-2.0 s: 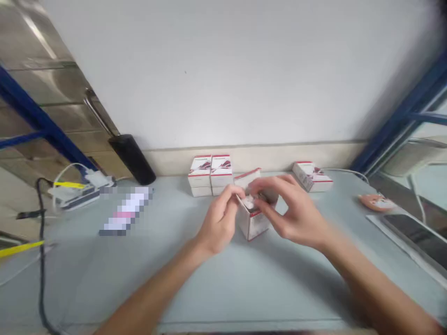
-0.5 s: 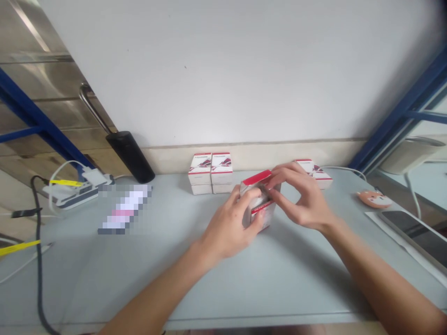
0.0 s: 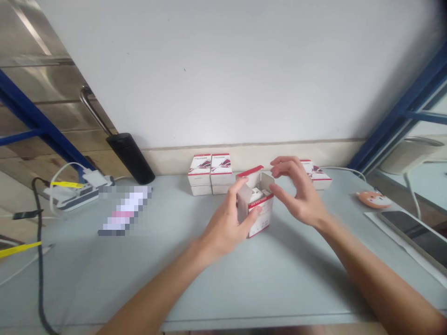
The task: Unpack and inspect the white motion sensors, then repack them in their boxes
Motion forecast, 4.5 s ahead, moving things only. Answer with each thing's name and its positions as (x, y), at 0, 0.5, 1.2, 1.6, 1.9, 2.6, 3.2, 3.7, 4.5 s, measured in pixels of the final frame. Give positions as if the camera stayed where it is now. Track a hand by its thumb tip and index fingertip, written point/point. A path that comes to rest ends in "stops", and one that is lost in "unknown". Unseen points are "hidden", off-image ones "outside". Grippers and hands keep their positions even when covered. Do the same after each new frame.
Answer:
white and red cardboard box: (256, 208) (256, 209) (255, 210) (235, 185) (233, 166) (196, 160) (199, 158) stops
white and red cardboard box: (316, 175) (316, 175) (316, 175) (316, 175) (316, 175) (316, 175) (306, 170) (261, 172) (254, 196)
left hand: (257, 210)/(248, 180) (251, 203)/(254, 195) (247, 200)/(247, 192) (208, 175)/(208, 175) (192, 170)/(187, 166) unknown
right hand: (273, 185)/(273, 180) (267, 185)/(260, 173) (264, 192)/(260, 194) (247, 209)/(247, 176) (239, 192)/(242, 164) (198, 171)/(195, 159) (297, 166)/(308, 158) (267, 167)/(258, 171) (266, 169)/(262, 186)

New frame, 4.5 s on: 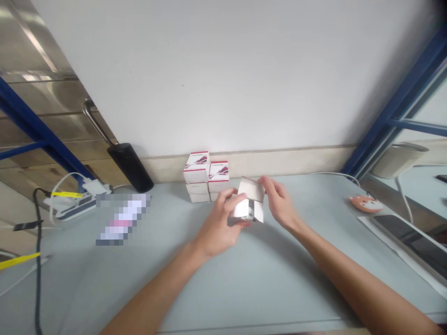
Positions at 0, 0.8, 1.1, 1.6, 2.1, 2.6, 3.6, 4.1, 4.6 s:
white and red cardboard box: (246, 205) (235, 203) (232, 201) (233, 199) (233, 200) (232, 199) (232, 201) (233, 198) (237, 201)
white mounting bracket: hidden (236, 206) (233, 203) (255, 177) hidden hidden hidden (259, 200) (259, 200)
small white ball joint: hidden hidden hidden hidden hidden hidden hidden (261, 178) (268, 194)
left hand: (245, 219)/(244, 197) (242, 212)/(236, 199) (235, 206)/(235, 200) (234, 206)/(235, 197) (232, 208)/(235, 202) (230, 205)/(231, 196) (232, 206)/(232, 199) (231, 205)/(232, 196) (235, 209)/(238, 204)
right hand: (260, 177)/(257, 193) (260, 192)/(248, 188) (247, 201)/(236, 196) (263, 180)/(261, 181) (256, 198)/(247, 195) (245, 199)/(242, 198) (246, 203)/(239, 200) (262, 185)/(263, 183) (252, 191)/(251, 192)

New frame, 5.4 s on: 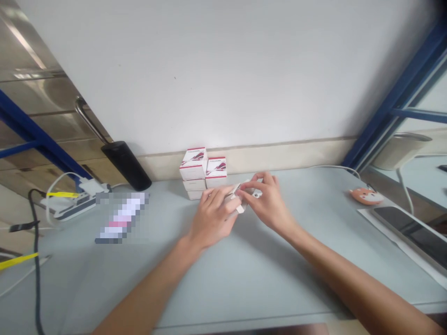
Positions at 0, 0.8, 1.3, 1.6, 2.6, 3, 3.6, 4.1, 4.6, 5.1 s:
white and red cardboard box: (234, 198) (232, 190) (259, 169) (256, 171) (245, 178) stops
white motion sensor: hidden (300, 155) (304, 164) (290, 167) (252, 211) (247, 213) (240, 206) (250, 212) (255, 218) (251, 220)
clear plastic bag: hidden (296, 158) (306, 164) (296, 166) (262, 185) (283, 183) (283, 177) stops
left hand: (234, 206)/(239, 205) (236, 200)/(238, 187) (260, 179)/(271, 162) (261, 179)/(267, 172) (248, 205)/(259, 208) (242, 202)/(254, 202) (232, 203)/(243, 193) (242, 203)/(259, 203) (250, 209)/(264, 210) (243, 211)/(262, 212)
right hand: (238, 191)/(238, 190) (312, 147)/(309, 152) (314, 163)/(315, 161) (304, 162)/(304, 162) (270, 164)/(268, 173) (294, 167)/(297, 166) (254, 180)/(254, 189) (284, 157)/(281, 165) (318, 151)/(317, 157) (315, 146)/(317, 157)

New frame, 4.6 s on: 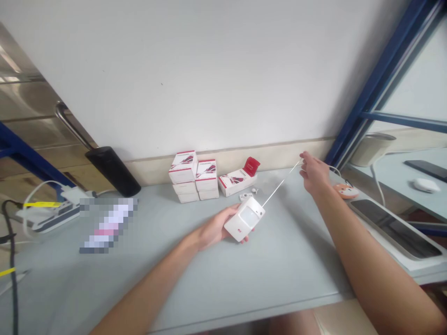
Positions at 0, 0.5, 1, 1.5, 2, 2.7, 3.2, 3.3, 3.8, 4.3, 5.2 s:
white motion sensor: (244, 219) (241, 220) (241, 221) (237, 219) (229, 211) (229, 209) (233, 210) (233, 211) (234, 209) (230, 207) (229, 205)
clear plastic bag: (263, 178) (263, 178) (263, 178) (263, 178) (263, 178) (263, 178) (249, 179) (235, 182) (221, 185) (223, 180) (216, 178)
left hand: (238, 210)/(253, 210) (233, 212)/(250, 212) (232, 213)/(251, 210) (229, 210)/(245, 209) (222, 205)/(236, 202) (222, 204)/(233, 198) (225, 205)/(236, 195) (224, 205)/(236, 194) (224, 203)/(232, 186) (224, 202)/(223, 186) (229, 203)/(232, 191)
right hand: (301, 152)/(301, 158) (297, 148)/(300, 158) (298, 147)/(299, 156) (296, 148)/(298, 155) (252, 174)/(255, 177) (259, 182)/(257, 176) (262, 173)/(262, 177) (253, 177)/(253, 180) (248, 180)/(242, 178) (241, 189)/(233, 186) (240, 186)/(236, 182)

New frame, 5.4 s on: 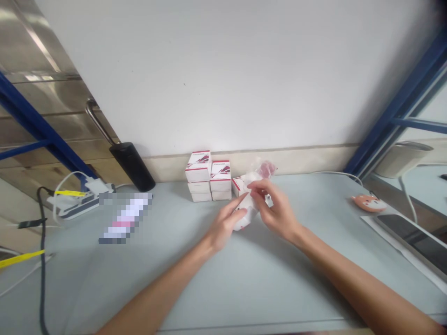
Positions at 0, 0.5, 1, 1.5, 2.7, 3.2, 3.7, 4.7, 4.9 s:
white motion sensor: (244, 211) (241, 217) (236, 201) (243, 197) (244, 205) (226, 189) (228, 189) (233, 190) (240, 196)
clear plastic bag: (257, 178) (254, 178) (242, 180) (247, 189) (244, 202) (226, 189) (230, 189) (233, 190) (240, 196)
left hand: (249, 208)/(254, 195) (244, 205)/(250, 197) (231, 196)/(234, 190) (238, 203)/(237, 193) (249, 210)/(244, 199) (225, 185)/(225, 177) (226, 186)/(224, 178) (239, 197)/(214, 173) (241, 209)/(236, 182)
right hand: (256, 194)/(249, 191) (253, 198)/(243, 198) (253, 188)/(254, 185) (249, 200)/(245, 196) (249, 226)/(244, 214) (246, 211)/(245, 212) (250, 200)/(260, 209) (252, 188)/(253, 194) (256, 188)/(260, 192)

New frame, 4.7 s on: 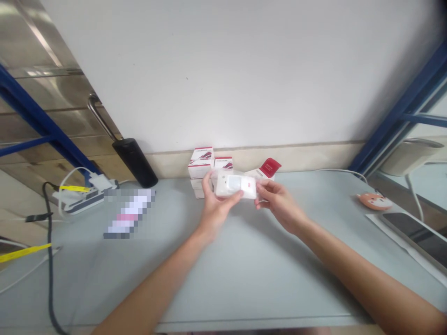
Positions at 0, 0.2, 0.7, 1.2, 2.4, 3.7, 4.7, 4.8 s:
white and red cardboard box: (257, 176) (257, 176) (257, 176) (257, 176) (268, 169) (235, 212) stops
white motion sensor: (235, 186) (243, 193) (246, 202) (241, 190) (302, 144) (243, 193) hidden hidden
clear plastic bag: (235, 186) (243, 193) (245, 203) (241, 190) (302, 141) (243, 191) hidden hidden
white mounting bracket: hidden hidden hidden hidden (265, 195) hidden (247, 198) (247, 196)
left hand: (242, 193)/(217, 169) (244, 205)/(239, 178) (244, 194)/(245, 193) (227, 186)/(247, 182) (283, 169)/(271, 159) (230, 194)/(233, 176) (231, 197)/(240, 180) (230, 199)/(241, 182)
right hand: (255, 184)/(255, 190) (259, 184)/(263, 188) (259, 184)/(264, 193) (258, 182)/(261, 192) (295, 159)/(305, 146) (251, 204)/(244, 201) (252, 201)/(253, 195) (249, 202)/(250, 198)

